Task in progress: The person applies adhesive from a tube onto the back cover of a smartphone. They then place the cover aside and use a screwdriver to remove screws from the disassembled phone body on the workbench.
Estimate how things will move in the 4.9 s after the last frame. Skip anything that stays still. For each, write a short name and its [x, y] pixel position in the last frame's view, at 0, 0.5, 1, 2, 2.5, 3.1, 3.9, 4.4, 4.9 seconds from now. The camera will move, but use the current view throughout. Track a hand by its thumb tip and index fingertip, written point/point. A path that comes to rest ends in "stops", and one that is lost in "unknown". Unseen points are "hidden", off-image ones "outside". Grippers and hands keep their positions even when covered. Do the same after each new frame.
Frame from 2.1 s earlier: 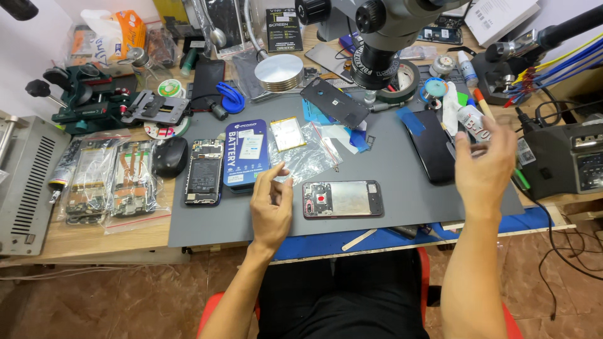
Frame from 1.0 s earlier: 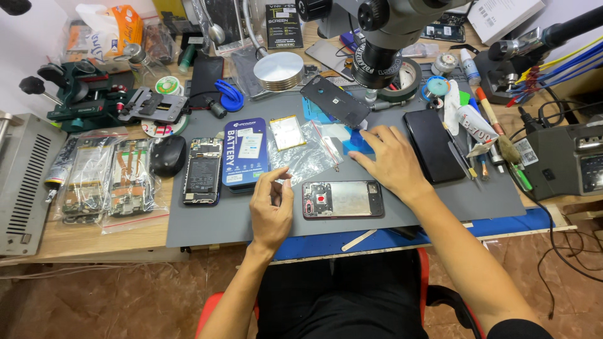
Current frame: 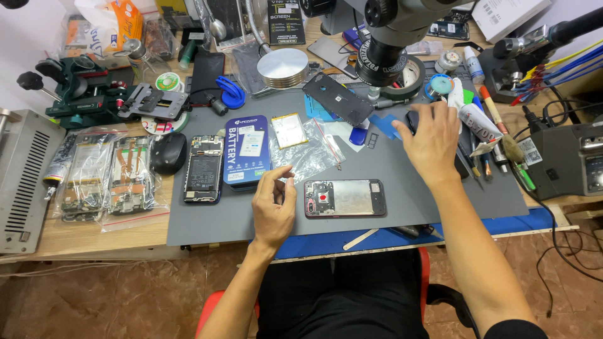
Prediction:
small dark blue pry tool: [358, 136] [370, 125] [377, 122] stops
left hand: [287, 181]/[291, 168] [287, 181]/[291, 167] [287, 181]/[292, 169] [327, 147]/[327, 148] [313, 148]/[317, 150] [311, 143]/[313, 143] [319, 141]/[320, 140] [318, 144]/[319, 142] [318, 149]/[318, 139]
right hand: [397, 123]/[414, 110] [367, 135]/[366, 134] [340, 166]/[344, 166] [334, 148]/[330, 145] [321, 152]/[322, 152] [325, 146]/[324, 144] [328, 142]/[324, 141] [337, 137]/[334, 134] [332, 140]/[330, 138]

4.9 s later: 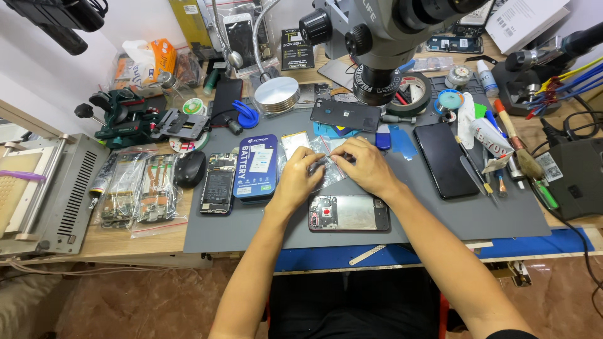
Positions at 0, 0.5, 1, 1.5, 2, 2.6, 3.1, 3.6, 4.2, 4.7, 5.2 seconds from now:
gray precision screwdriver: [399, 119] [399, 119] [399, 119] [399, 119] [399, 119] [390, 117] [404, 149] [398, 161] [366, 169] [364, 175] [390, 180]
left hand: [324, 167]/[324, 157] [316, 155]/[317, 155] [318, 157]/[319, 159] [303, 158]/[303, 157] [304, 158]/[301, 152] [309, 158]/[310, 154] [316, 160]/[314, 159] [315, 159]/[312, 158] [325, 161]/[323, 151] [332, 169]/[328, 156] [382, 201]/[382, 188]
right hand: [334, 158]/[332, 156] [331, 158]/[328, 159] [323, 158]/[322, 156] [324, 163]/[323, 161] [350, 152]/[348, 151] [394, 124]/[398, 116] [405, 153]/[408, 149] [397, 163]/[399, 159] [363, 173]/[364, 163] [360, 181]/[360, 167] [389, 190]/[412, 156]

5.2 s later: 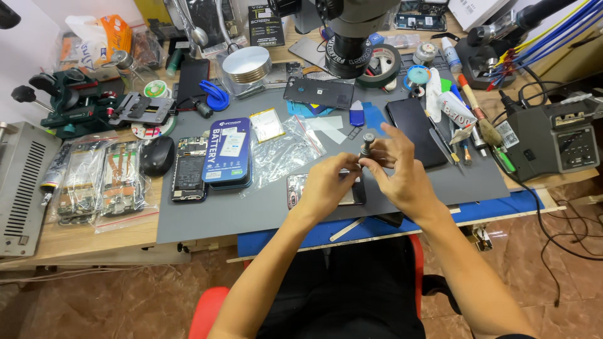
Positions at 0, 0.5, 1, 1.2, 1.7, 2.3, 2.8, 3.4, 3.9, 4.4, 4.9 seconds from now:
gray precision screwdriver: [366, 150] [366, 154] [366, 156] [368, 152] [363, 155] [364, 155] [363, 155] [382, 148] [396, 153] [388, 154] [365, 152]
left hand: [358, 174]/[358, 162] [350, 179]/[357, 159] [352, 184]/[357, 159] [328, 159]/[330, 145] [307, 147]/[304, 145] [304, 140]/[300, 138] [343, 175]/[339, 158] [346, 172]/[342, 156] [351, 177]/[348, 159] [352, 176]/[344, 159] [349, 177]/[350, 156]
right hand: [365, 160]/[386, 124] [366, 160]/[369, 136] [363, 164]/[372, 143] [365, 161]/[372, 143] [365, 161]/[362, 146] [363, 163]/[368, 150] [364, 165]/[366, 143] [377, 158]/[395, 131] [391, 163]/[425, 132] [383, 166]/[417, 135] [364, 160]/[376, 137]

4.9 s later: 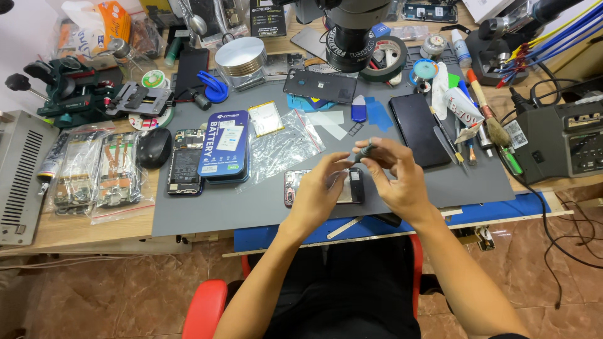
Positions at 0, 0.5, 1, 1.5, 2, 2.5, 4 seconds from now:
gray precision screwdriver: [363, 153] [354, 154] [355, 154] [355, 156] [361, 156] [359, 155] [366, 181]
left hand: [347, 176]/[349, 155] [336, 179]/[344, 155] [341, 184]/[344, 157] [342, 183]/[347, 175] [295, 144]/[297, 140] [295, 147]/[293, 146] [357, 199]/[357, 181]
right hand: [362, 160]/[375, 137] [353, 159]/[356, 135] [353, 163]/[359, 139] [354, 163]/[353, 148] [354, 164]/[364, 153] [356, 162]/[357, 147] [364, 188]/[377, 164]

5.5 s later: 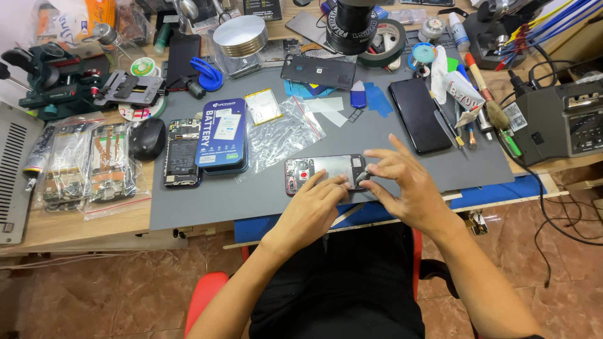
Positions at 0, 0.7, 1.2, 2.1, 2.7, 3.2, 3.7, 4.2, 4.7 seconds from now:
gray precision screwdriver: [364, 175] [361, 175] [369, 174] [367, 174] [370, 170] [366, 175] [373, 171] [384, 166] [381, 168]
left hand: [336, 204]/[346, 195] [339, 204]/[349, 195] [345, 203]/[354, 191] [294, 131]/[290, 129] [343, 175]/[342, 162] [345, 180]/[350, 172] [345, 181]/[347, 164] [341, 176]/[346, 166] [340, 174]/[343, 165]
right hand: [361, 182]/[367, 170] [357, 185]/[365, 171] [364, 185]/[380, 170] [365, 187]/[376, 169] [369, 183]/[380, 159] [364, 185]/[364, 165] [368, 175]/[379, 155] [390, 172]/[414, 151] [384, 175]/[406, 155]

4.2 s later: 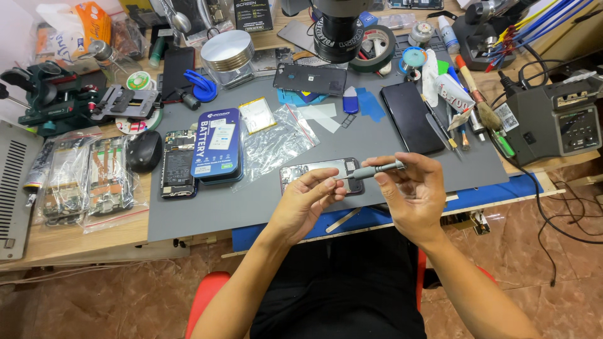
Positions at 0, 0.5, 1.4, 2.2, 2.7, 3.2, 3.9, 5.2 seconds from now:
gray precision screwdriver: [373, 170] [370, 173] [375, 174] [373, 153] [350, 152] [347, 152] [347, 157] [374, 138]
left hand: [333, 181]/[338, 171] [332, 179]/[335, 170] [335, 181]/[335, 173] [350, 176]/[348, 162] [329, 174]/[339, 166] [328, 184]/[338, 177] [333, 198]/[342, 175] [347, 193]/[345, 173]
right hand: [379, 176]/[401, 154] [374, 179]/[394, 159] [378, 181]/[402, 157] [366, 166]/[392, 127] [354, 162]/[354, 135] [350, 161]/[349, 134] [347, 161]/[343, 145] [371, 147]/[385, 125]

